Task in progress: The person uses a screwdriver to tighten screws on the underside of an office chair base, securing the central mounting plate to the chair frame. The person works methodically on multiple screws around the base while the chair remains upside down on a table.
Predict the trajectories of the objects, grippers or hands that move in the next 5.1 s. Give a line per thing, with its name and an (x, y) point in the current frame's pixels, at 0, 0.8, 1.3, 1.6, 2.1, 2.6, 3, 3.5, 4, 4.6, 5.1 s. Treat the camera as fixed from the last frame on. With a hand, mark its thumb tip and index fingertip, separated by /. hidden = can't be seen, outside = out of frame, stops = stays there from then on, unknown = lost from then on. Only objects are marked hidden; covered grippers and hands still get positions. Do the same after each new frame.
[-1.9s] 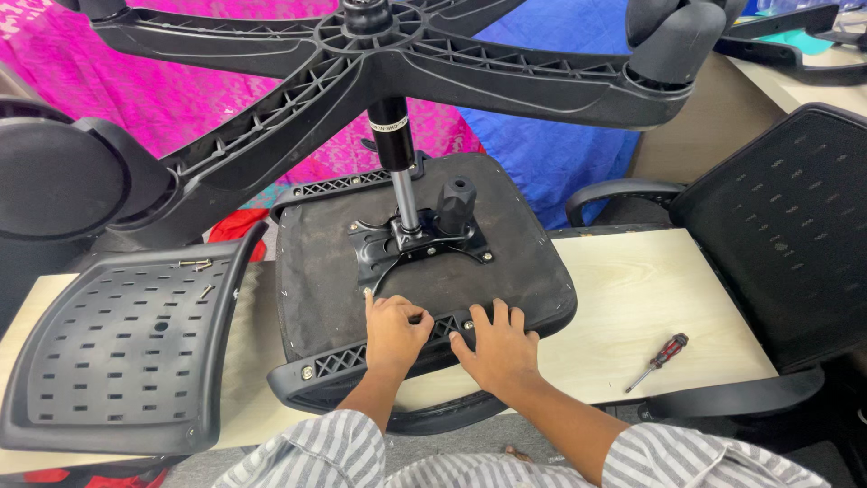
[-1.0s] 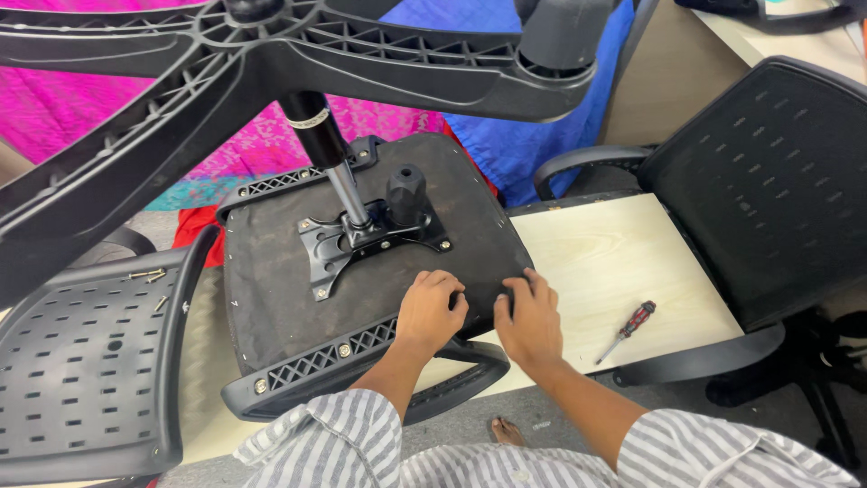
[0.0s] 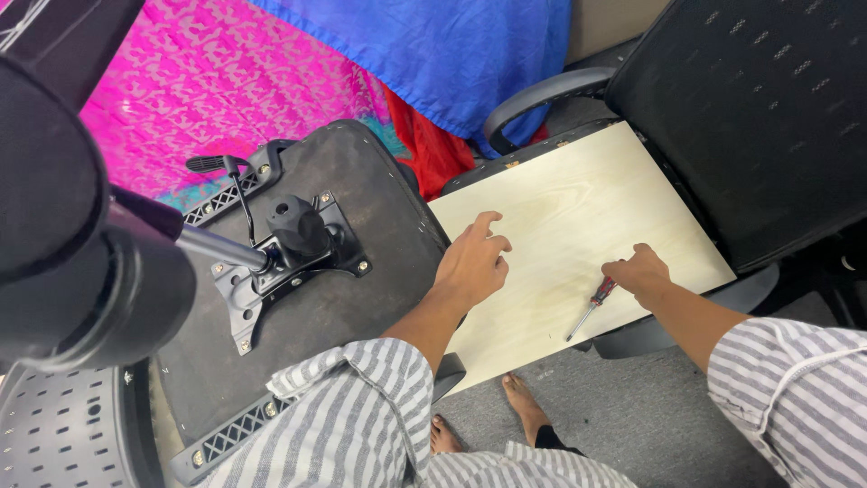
red and black screwdriver: (600, 293) (612, 297) (597, 287) (561, 198) (368, 181) (225, 312) (87, 385) (9, 419) outside outside outside
black five-star wheeled chair base: (47, 176) (47, 176) (47, 176) (47, 176) (47, 176) (47, 176) (47, 176) outside outside outside outside
left hand: (498, 262)/(507, 254) (476, 269)/(505, 261) (478, 269)/(509, 267) (505, 264)/(507, 212) (426, 214)/(419, 204) (361, 282)/(356, 269) (218, 325)/(176, 298) outside outside outside (238, 350)/(255, 350)
right hand: (606, 271)/(641, 250) (584, 286)/(603, 266) (596, 281)/(616, 268) (546, 209)/(572, 168) (380, 173)/(385, 137) (308, 280)/(260, 239) (229, 302)/(177, 253) (194, 288)/(163, 245) (171, 296)/(148, 251) (184, 294)/(164, 255) (184, 282)/(191, 252)

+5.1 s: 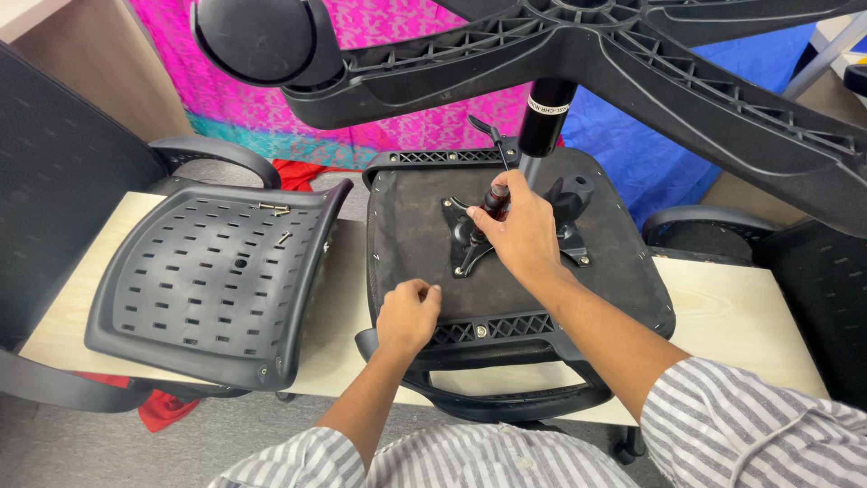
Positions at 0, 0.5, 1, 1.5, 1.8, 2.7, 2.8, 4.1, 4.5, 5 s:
red and black screwdriver: (488, 217) (480, 214) (480, 216) (480, 217) (481, 218) (478, 222) (477, 225) (479, 221) (476, 230) (463, 236)
left hand: (436, 288)/(434, 297) (443, 302)/(438, 307) stops
right hand: (472, 212)/(496, 195) (465, 205)/(489, 187) (464, 211)/(485, 188) (465, 212)/(486, 190) (467, 211)/(486, 189) (466, 212)/(485, 190) (467, 212)/(487, 191) (468, 219)/(478, 188) (471, 219)/(487, 216) (469, 241)/(469, 224)

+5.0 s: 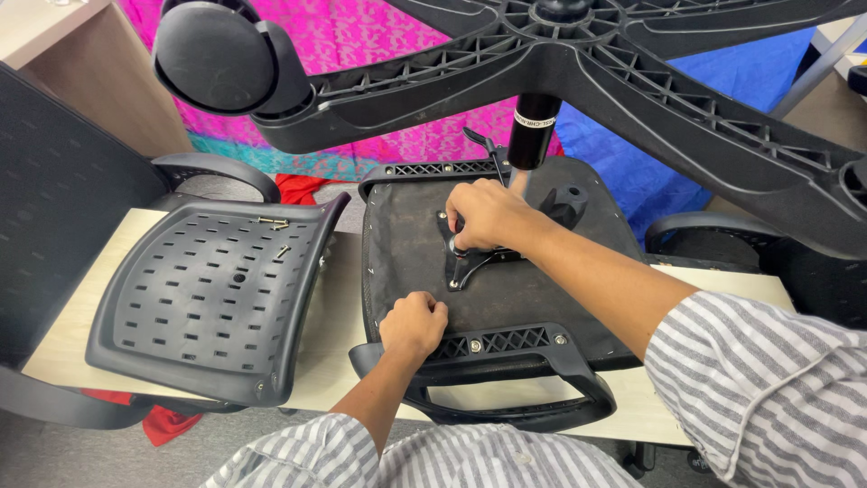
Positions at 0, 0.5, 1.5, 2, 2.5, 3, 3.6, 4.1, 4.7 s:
left hand: (439, 306)/(435, 310) (461, 287)/(455, 275) (458, 301)/(447, 279) (455, 299)/(445, 277) (456, 296)/(448, 275) (455, 277)/(450, 272) (454, 279)/(446, 276) (451, 284)/(446, 279) (451, 288)/(446, 286)
right hand: (463, 246)/(463, 230) (475, 258)/(462, 250) (474, 252)/(486, 243) (474, 248)/(481, 243) (470, 245)/(456, 242) (468, 242)/(449, 244) (442, 222)/(461, 210) (445, 235)/(460, 211) (442, 257)/(448, 212)

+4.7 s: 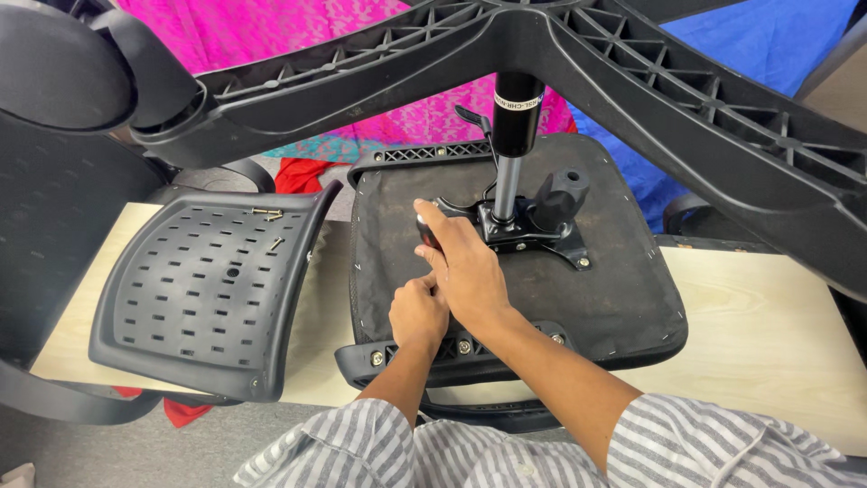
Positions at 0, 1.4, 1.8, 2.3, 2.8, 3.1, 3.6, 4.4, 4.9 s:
red and black screwdriver: (428, 236) (443, 239) (438, 243) (442, 242) (438, 243) (439, 240) (437, 244) (431, 223) (440, 222)
right hand: (421, 251)/(422, 203) (446, 228)/(458, 224) (452, 240)/(440, 228) (438, 238)/(445, 234) (431, 238)/(439, 223) (436, 224)/(439, 220) (444, 234)/(426, 218) (413, 221)/(424, 192) (428, 219)/(435, 176)

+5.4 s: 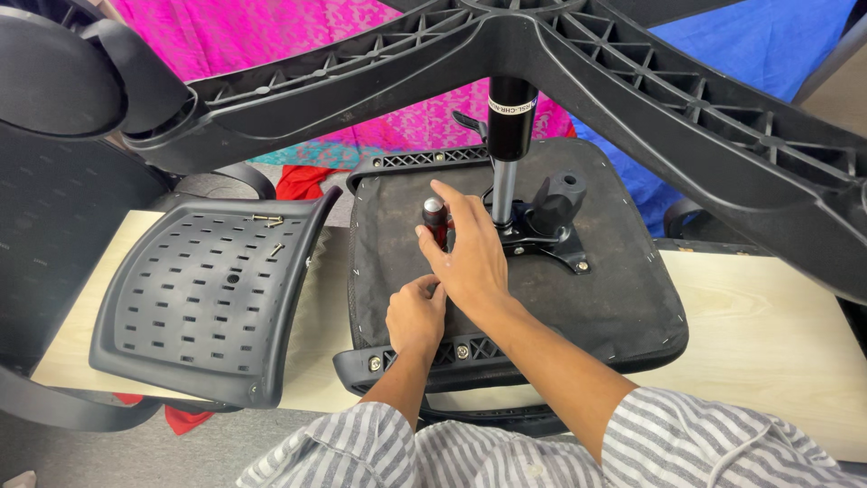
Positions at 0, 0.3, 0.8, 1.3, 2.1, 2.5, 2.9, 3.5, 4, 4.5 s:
right hand: (422, 233)/(436, 184) (432, 231)/(441, 183) (424, 223)/(435, 194) (433, 230)/(436, 195) (439, 217)/(439, 189) (421, 221)/(431, 201) (437, 221)/(442, 186) (422, 221)/(434, 195) (434, 223)/(439, 192) (424, 222)/(449, 182)

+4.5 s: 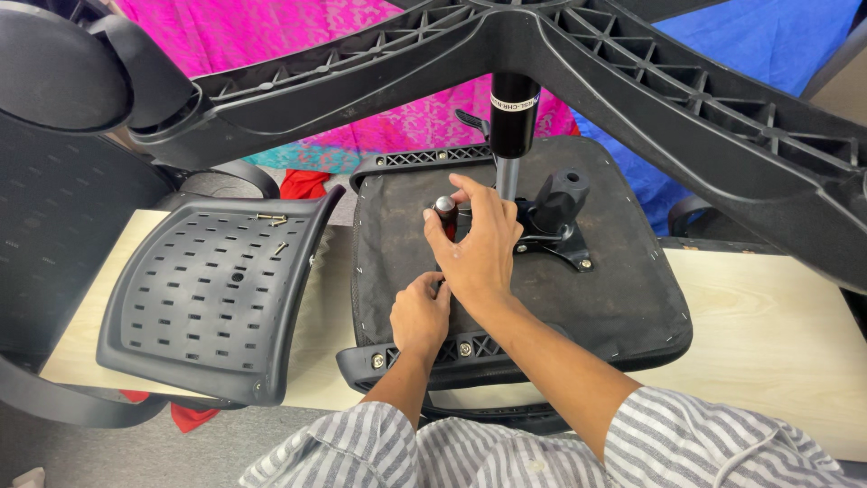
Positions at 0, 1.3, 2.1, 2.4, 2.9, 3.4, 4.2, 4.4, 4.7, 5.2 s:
right hand: (429, 221)/(454, 180) (428, 214)/(442, 190) (429, 215)/(440, 195) (439, 217)/(457, 176) (431, 219)/(444, 198) (445, 217)/(449, 181) (441, 218)/(448, 184) stops

